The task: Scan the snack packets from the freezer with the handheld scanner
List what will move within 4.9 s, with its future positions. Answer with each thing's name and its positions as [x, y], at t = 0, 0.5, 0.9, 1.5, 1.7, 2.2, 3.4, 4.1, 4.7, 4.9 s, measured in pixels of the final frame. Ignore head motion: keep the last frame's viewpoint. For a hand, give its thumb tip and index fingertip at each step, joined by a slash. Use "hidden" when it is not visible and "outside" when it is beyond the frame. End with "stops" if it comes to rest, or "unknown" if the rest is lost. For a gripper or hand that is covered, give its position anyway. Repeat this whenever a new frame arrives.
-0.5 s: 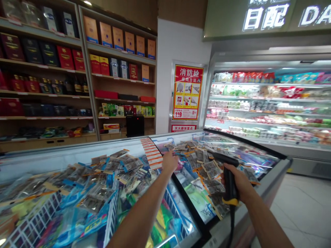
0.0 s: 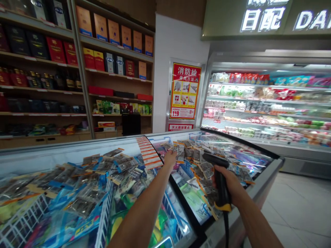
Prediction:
black and yellow handheld barcode scanner: [221, 180] [165, 179] [162, 181] [185, 175] [199, 174] [212, 174] [205, 173] [173, 174] [169, 178] [171, 178]
clear snack packet with orange edges: [178, 152] [137, 147] [138, 149] [132, 148] [117, 153] hidden hidden hidden hidden hidden
clear snack packet with blue trim: hidden hidden hidden hidden hidden hidden [168, 150] [147, 147] stops
left hand: [177, 152]/[178, 153] [135, 148]/[135, 148] [136, 148]/[137, 148] [130, 149]/[130, 147] [114, 152]/[112, 148] [140, 165]/[140, 160] [169, 152]/[168, 151] [143, 151]/[144, 149] stops
right hand: [214, 166]/[213, 171] [159, 164]/[157, 170] [155, 166]/[154, 173] [178, 162]/[178, 168] [192, 161]/[193, 167] [206, 162]/[206, 168] [201, 162]/[199, 167] [168, 160]/[167, 167] [165, 163]/[163, 170] [166, 162]/[164, 170]

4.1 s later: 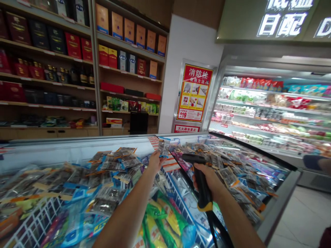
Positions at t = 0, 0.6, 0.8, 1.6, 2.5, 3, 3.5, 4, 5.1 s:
black and yellow handheld barcode scanner: [200, 179] [198, 183] [200, 184] [247, 183] [274, 196] [254, 200] [207, 194] [206, 196] [209, 191]
clear snack packet with blue trim: [164, 148] [164, 148] [164, 148] [134, 151] hidden hidden hidden hidden hidden
clear snack packet with orange edges: hidden hidden hidden hidden [217, 163] [172, 153] [166, 152] stops
left hand: [161, 152]/[161, 150] [161, 152]/[161, 150] [160, 152]/[161, 150] [137, 152]/[134, 149] [221, 173]/[219, 169] [170, 156]/[171, 153] [164, 155]/[164, 154] stops
right hand: [194, 164]/[193, 171] [191, 167]/[191, 174] [193, 166]/[191, 174] [240, 169]/[238, 174] [265, 180]/[262, 184] [243, 181]/[242, 188] [200, 177]/[198, 185] [197, 176]/[195, 184] [201, 174]/[200, 182]

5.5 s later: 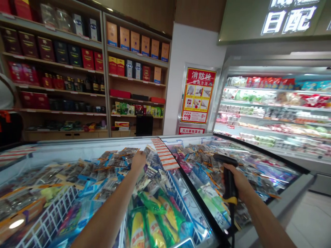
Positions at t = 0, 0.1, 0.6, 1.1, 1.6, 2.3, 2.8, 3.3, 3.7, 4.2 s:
black and yellow handheld barcode scanner: [229, 176] [233, 177] [244, 182] [248, 184] [198, 181] [189, 180] [191, 187] [189, 182] [191, 188] [192, 192]
clear snack packet with orange edges: [148, 156] [142, 157] [150, 162] [150, 162] hidden hidden hidden hidden hidden hidden
clear snack packet with blue edges: hidden hidden hidden [191, 156] [160, 154] [155, 154] stops
left hand: [146, 153]/[146, 154] [139, 156]/[140, 153] [182, 156]/[181, 153] [189, 158]/[186, 153] [159, 147]/[159, 148] [155, 149]/[155, 149] [156, 149]/[155, 148] stops
right hand: [222, 164]/[222, 170] [226, 165]/[226, 170] [238, 168]/[238, 173] [239, 170]/[240, 175] [191, 167]/[191, 174] [183, 169]/[181, 174] [184, 172]/[182, 181] [183, 170]/[182, 176] [183, 174]/[181, 179] [184, 177]/[183, 183]

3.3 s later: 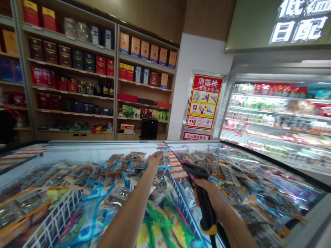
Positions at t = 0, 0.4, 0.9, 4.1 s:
black and yellow handheld barcode scanner: [203, 194] [205, 201] [206, 206] [213, 209]
right hand: [195, 180]/[194, 187] [196, 184]/[193, 190] [197, 187]/[196, 195] [200, 188]/[200, 199]

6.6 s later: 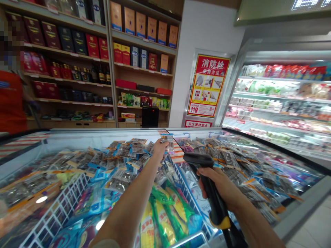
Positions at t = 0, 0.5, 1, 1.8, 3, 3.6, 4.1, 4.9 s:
black and yellow handheld barcode scanner: [209, 187] [212, 187] [214, 187] [212, 177] [281, 197] [323, 220] [293, 207] [213, 178]
clear snack packet with orange edges: hidden hidden hidden hidden hidden hidden [219, 174] [173, 145]
left hand: [169, 142]/[167, 139] [170, 142]/[167, 139] [170, 142]/[167, 139] [170, 142]/[168, 139] [186, 145]/[184, 136] [249, 197]/[239, 188] [226, 178]/[221, 173] [173, 141]/[172, 142]
right hand: [198, 169]/[198, 178] [202, 169]/[201, 180] [203, 168]/[204, 183] [203, 159]/[203, 168] [268, 179]/[268, 184] [307, 199]/[306, 202] [279, 187]/[279, 192] [204, 162]/[205, 172]

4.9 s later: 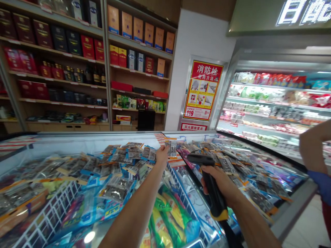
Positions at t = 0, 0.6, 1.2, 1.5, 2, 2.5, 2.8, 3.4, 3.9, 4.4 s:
black and yellow handheld barcode scanner: [210, 183] [208, 183] [208, 183] [210, 183] [210, 182] [197, 172] [202, 178] [198, 180] [198, 181] [202, 181]
clear snack packet with orange edges: [171, 149] [169, 147] [168, 148] [168, 148] [167, 147] [161, 145] [163, 146] stops
left hand: [170, 145]/[170, 146] [168, 144]/[168, 145] [168, 144]/[166, 149] [167, 144]/[165, 149] [167, 144]/[165, 149] [161, 142]/[159, 147] [162, 143]/[159, 147] stops
right hand: [201, 166]/[203, 177] [198, 168]/[198, 176] [198, 167]/[198, 174] [200, 166]/[200, 174] [201, 166]/[200, 173] [191, 158]/[190, 166] [195, 162]/[193, 169] [191, 166]/[190, 173] [190, 167]/[189, 173] [192, 167]/[193, 175]

